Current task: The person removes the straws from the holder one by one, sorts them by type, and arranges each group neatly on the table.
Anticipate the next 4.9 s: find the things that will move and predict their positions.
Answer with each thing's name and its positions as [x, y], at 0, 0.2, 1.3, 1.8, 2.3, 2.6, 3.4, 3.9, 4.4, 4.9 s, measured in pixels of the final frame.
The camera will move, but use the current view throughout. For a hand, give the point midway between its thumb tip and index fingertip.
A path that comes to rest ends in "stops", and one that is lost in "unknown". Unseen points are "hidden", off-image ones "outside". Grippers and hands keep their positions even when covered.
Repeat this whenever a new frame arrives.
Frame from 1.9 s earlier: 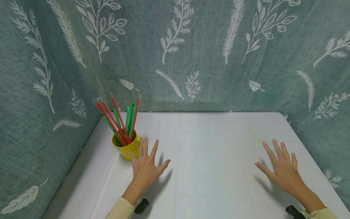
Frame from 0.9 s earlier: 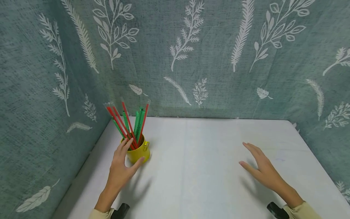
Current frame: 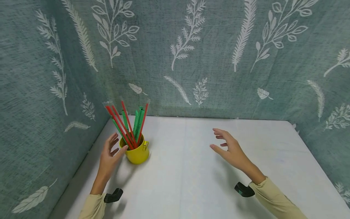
red wrapped straw: [142, 128] [142, 128] [142, 128] [142, 128] [142, 128] [142, 128] [143, 126] [149, 114] [159, 109] [164, 115]
right hand: [207, 137] [198, 133] [163, 120] [150, 118] [142, 117] [139, 120] [141, 119] [149, 105] [156, 101] [162, 104]

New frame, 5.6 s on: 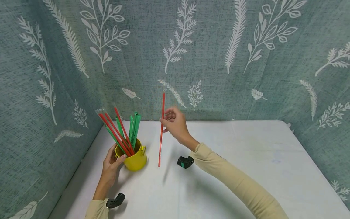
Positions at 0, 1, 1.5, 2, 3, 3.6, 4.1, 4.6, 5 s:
red wrapped straw: [162, 130] [160, 142] [160, 146] [160, 150] [160, 157] [161, 160] stops
right hand: [158, 116] [156, 127] [156, 131] [157, 135] [158, 143] [159, 146] [162, 145] [164, 138] [162, 132]

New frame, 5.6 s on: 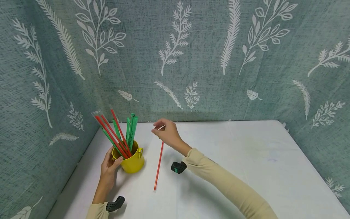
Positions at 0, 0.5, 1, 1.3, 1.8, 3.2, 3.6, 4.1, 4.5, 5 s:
red wrapped straw: [122, 134] [122, 134] [122, 134] [122, 134] [122, 135] [123, 132] [126, 122] [134, 109] [141, 109] [151, 114]
right hand: [149, 128] [138, 128] [128, 130] [123, 130] [117, 133] [120, 134] [123, 126] [130, 112] [137, 112] [147, 115]

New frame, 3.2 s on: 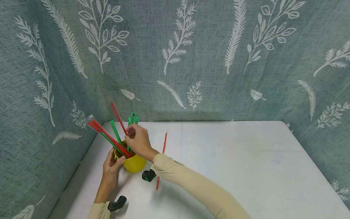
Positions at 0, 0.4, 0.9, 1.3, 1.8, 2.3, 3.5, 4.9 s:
red wrapped straw: [125, 131] [128, 122] [137, 109] [144, 109] [154, 114] [160, 121] [170, 137] [173, 152]
right hand: [122, 133] [126, 125] [133, 112] [139, 111] [149, 114] [156, 118] [165, 132] [168, 145]

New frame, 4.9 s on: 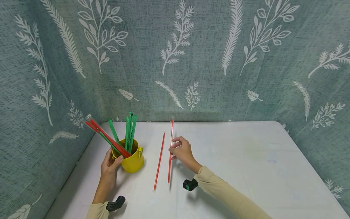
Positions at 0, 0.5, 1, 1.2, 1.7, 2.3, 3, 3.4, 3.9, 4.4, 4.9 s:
red wrapped straw: [171, 151] [170, 156] [170, 158] stops
right hand: [166, 145] [166, 149] [166, 152] [166, 152] [167, 152] [167, 146] [157, 138] [150, 134] [139, 133] [126, 136] [115, 142]

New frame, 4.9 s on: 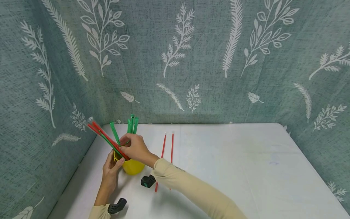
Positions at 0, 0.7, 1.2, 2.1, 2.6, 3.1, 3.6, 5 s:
red wrapped straw: [113, 142] [112, 142] [113, 143] [122, 131] [129, 118] [138, 110] [149, 112] [170, 122]
right hand: [116, 143] [113, 147] [112, 150] [119, 133] [126, 121] [135, 115] [144, 114] [165, 120]

